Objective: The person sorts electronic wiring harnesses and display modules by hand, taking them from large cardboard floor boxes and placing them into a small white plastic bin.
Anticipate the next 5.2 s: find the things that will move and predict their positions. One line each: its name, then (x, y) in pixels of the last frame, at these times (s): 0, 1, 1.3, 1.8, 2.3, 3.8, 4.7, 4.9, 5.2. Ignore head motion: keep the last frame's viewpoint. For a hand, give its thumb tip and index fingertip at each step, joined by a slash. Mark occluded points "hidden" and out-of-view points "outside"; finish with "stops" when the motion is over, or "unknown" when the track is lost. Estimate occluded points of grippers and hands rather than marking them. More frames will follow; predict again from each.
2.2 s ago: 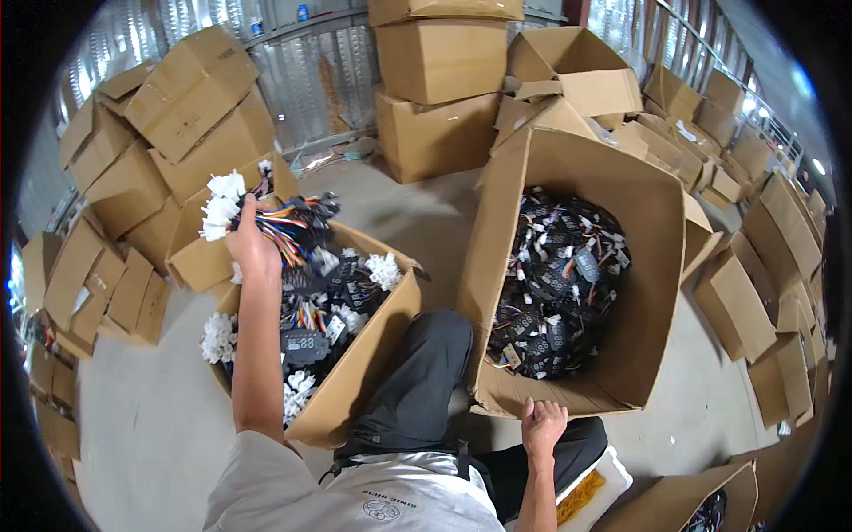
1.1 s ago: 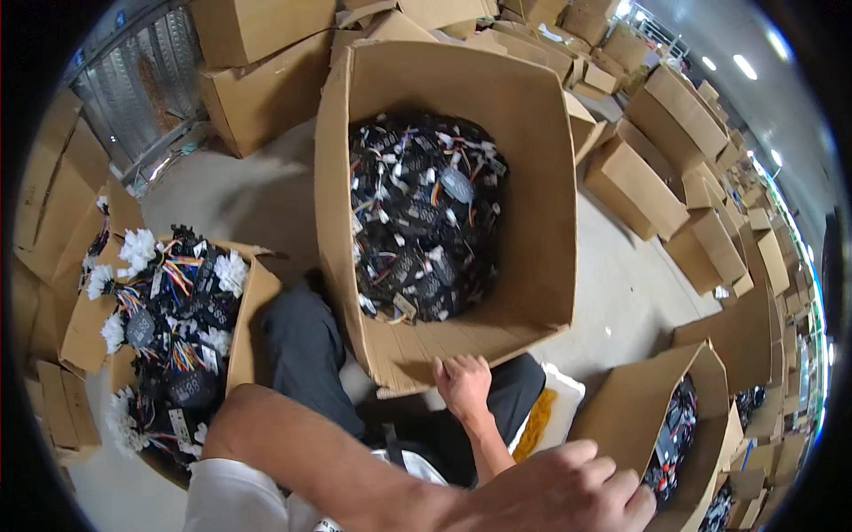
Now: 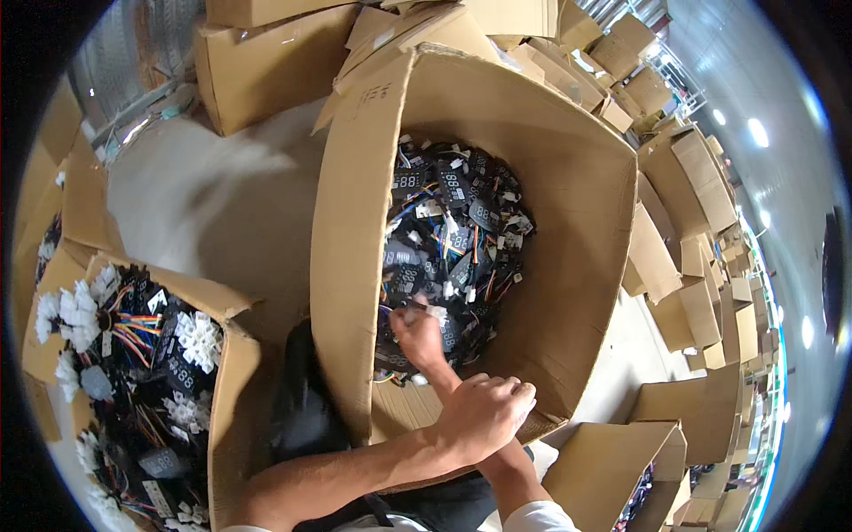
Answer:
large cardboard box of display modules: (469, 246) (459, 289) stops
bunch of display modules with white connectors: hidden (370, 281) (407, 277) (383, 267) (395, 264) (516, 370) (388, 271) (392, 291) (421, 286)
left hand: (521, 401)/(513, 395) (429, 254)/(448, 260) (449, 252)/(471, 270) (410, 238)/(444, 258) (430, 247)/(458, 273) (516, 363)/(517, 363) (424, 249)/(446, 259) (423, 276)/(442, 284) (451, 270)/(469, 282)
right hand: (388, 314)/(398, 298) (501, 325)/(506, 313) (467, 371)/(469, 362) (459, 350)/(464, 354) (390, 382)/(394, 376) (542, 388)/(538, 370) (405, 373)/(406, 361) (342, 415)/(336, 406) (392, 429)/(381, 415)

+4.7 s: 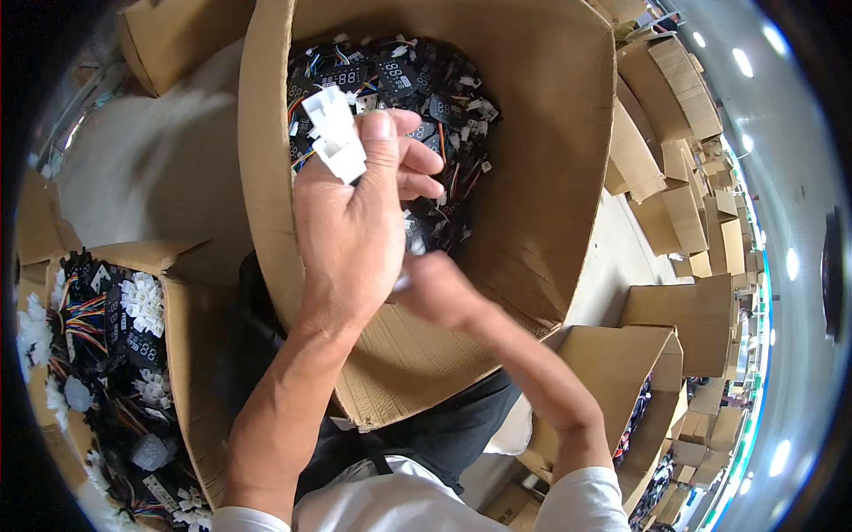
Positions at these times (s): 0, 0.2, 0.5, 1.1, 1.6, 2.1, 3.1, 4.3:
bunch of display modules with white connectors: (339, 149) (352, 179) (389, 169) (481, 238) (490, 261) (492, 272) (297, 215) (346, 211)
left hand: (382, 110)/(418, 130) (389, 154)/(417, 166) (425, 143)/(451, 162) (521, 219)/(524, 250) (535, 234)/(543, 255) (540, 297)/(524, 288) (329, 131)/(340, 153) (383, 157)/(390, 184)
right hand: (391, 287)/(391, 273) (333, 345)/(326, 336) (386, 354)/(373, 339) (504, 254)/(514, 227) (526, 247)/(532, 234) (570, 218)/(539, 167) (425, 214)/(436, 207) (467, 185)/(476, 192)

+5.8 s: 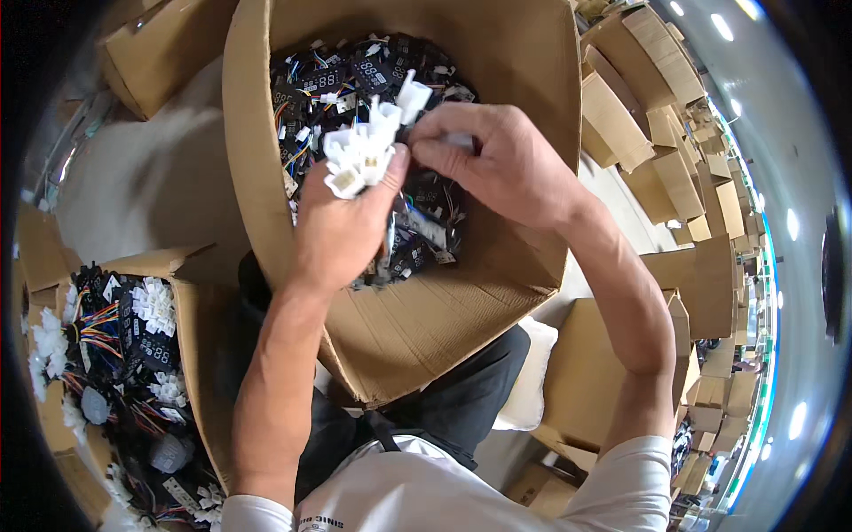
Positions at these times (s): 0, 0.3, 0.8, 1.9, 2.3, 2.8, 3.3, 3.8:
bunch of display modules with white connectors: (373, 180) (342, 217) (332, 203) (338, 228) (361, 237) (366, 230) (389, 229) (361, 239)
left hand: (411, 158)/(411, 163) (380, 189)/(376, 188) (367, 181)/(352, 173) (362, 202)/(351, 184) (398, 220)/(390, 216) (394, 213)/(390, 205) (407, 208)/(406, 199) (373, 212)/(369, 209)
right hand: (425, 167)/(420, 152) (435, 155)/(431, 174) (444, 200)/(445, 198) (427, 191)/(430, 180) (436, 153)/(442, 145) (484, 142)/(488, 146) (428, 183)/(410, 182) (413, 229)/(416, 222)

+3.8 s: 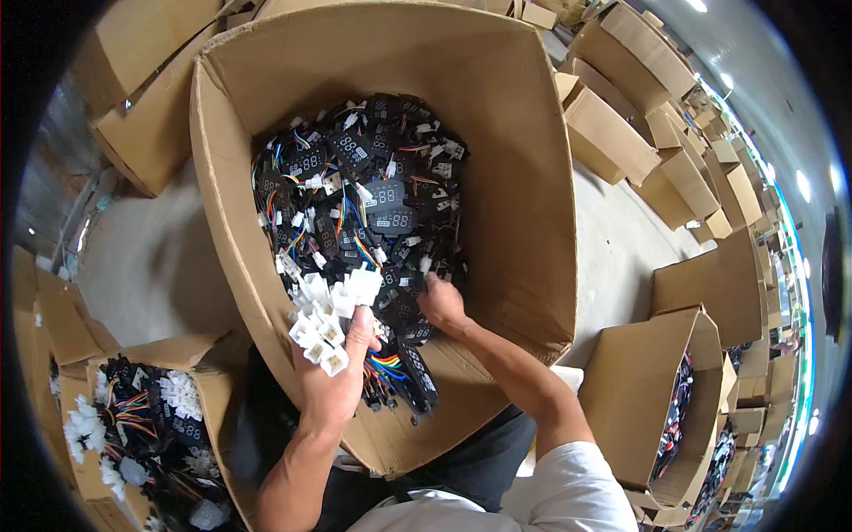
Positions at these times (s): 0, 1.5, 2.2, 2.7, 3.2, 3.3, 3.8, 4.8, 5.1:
bunch of display modules with white connectors: (357, 339) (435, 320) (394, 333) (458, 366) (462, 406) (456, 393) (433, 395) (419, 348) (413, 339)
left hand: (364, 312)/(361, 306) (425, 277)/(444, 265) (413, 296)/(413, 294) (474, 354)/(477, 334) (507, 433)/(528, 401) (501, 429)/(522, 394) (475, 417)/(486, 389) (443, 343)/(444, 321) (430, 324)/(429, 306)
right hand: (428, 290)/(429, 283) (456, 375)/(462, 349) (459, 351)/(464, 335) (528, 300)/(510, 285) (400, 267)/(408, 255) (380, 250)/(394, 241) (376, 202)/(380, 188) (469, 248)/(467, 241) (503, 251)/(501, 239)

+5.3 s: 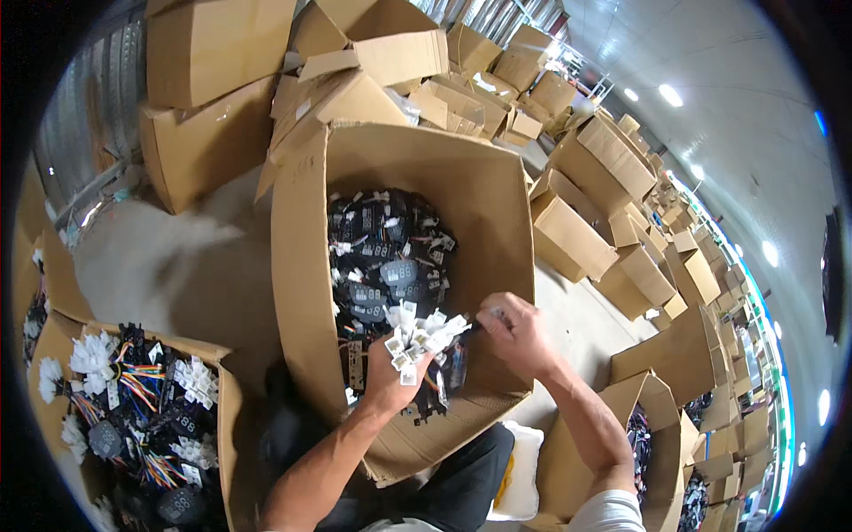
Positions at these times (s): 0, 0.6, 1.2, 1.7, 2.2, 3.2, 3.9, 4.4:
bunch of display modules with white connectors: (422, 356) (418, 349) (434, 367) (418, 374) (419, 355) (389, 390) (439, 450) (446, 448)
left hand: (437, 347)/(437, 332) (440, 346)/(442, 333) (449, 367)/(455, 351) (443, 352)/(443, 356) (431, 330)/(434, 326) (398, 381)/(400, 379) (458, 479)/(471, 473) (472, 472)/(474, 466)
right hand: (482, 321)/(483, 311) (460, 340)/(453, 324) (468, 324)/(457, 328) (451, 386)/(442, 377) (483, 359)/(494, 346) (453, 349)/(453, 347) (404, 401)/(412, 396) (427, 406)/(420, 403)

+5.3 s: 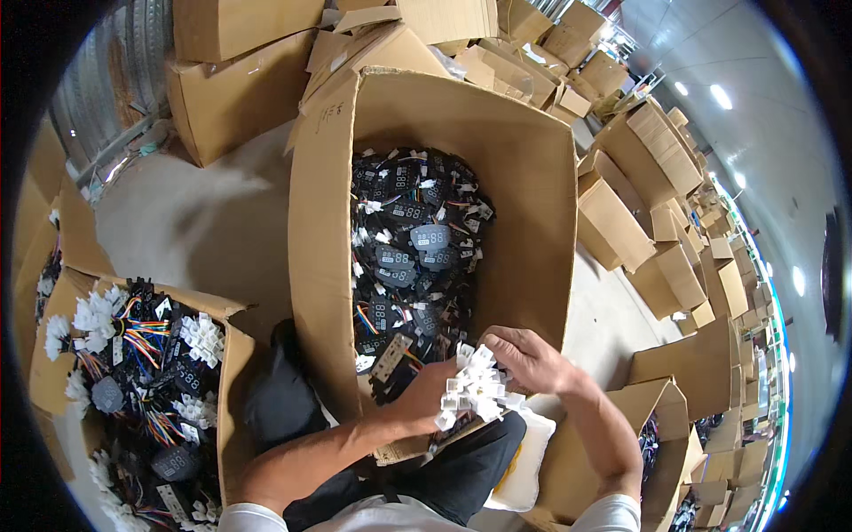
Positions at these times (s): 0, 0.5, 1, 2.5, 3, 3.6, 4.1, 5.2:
bunch of display modules with white connectors: (453, 388) (440, 381) (445, 389) (417, 328) (408, 308) (437, 345) (436, 363) (428, 337)
left hand: (479, 403)/(490, 381) (463, 409)/(466, 386) (458, 396)/(461, 390) (429, 326)/(434, 311) (411, 302)/(411, 283) (454, 342)/(461, 315) (463, 365)/(465, 333) (447, 338)/(451, 315)
right hand: (493, 336)/(484, 352) (373, 217)/(381, 199) (421, 202)/(425, 189) (495, 307)/(498, 299) (539, 271)/(536, 267) (475, 292)/(466, 303) (433, 317)/(425, 293) (440, 390)/(461, 323)

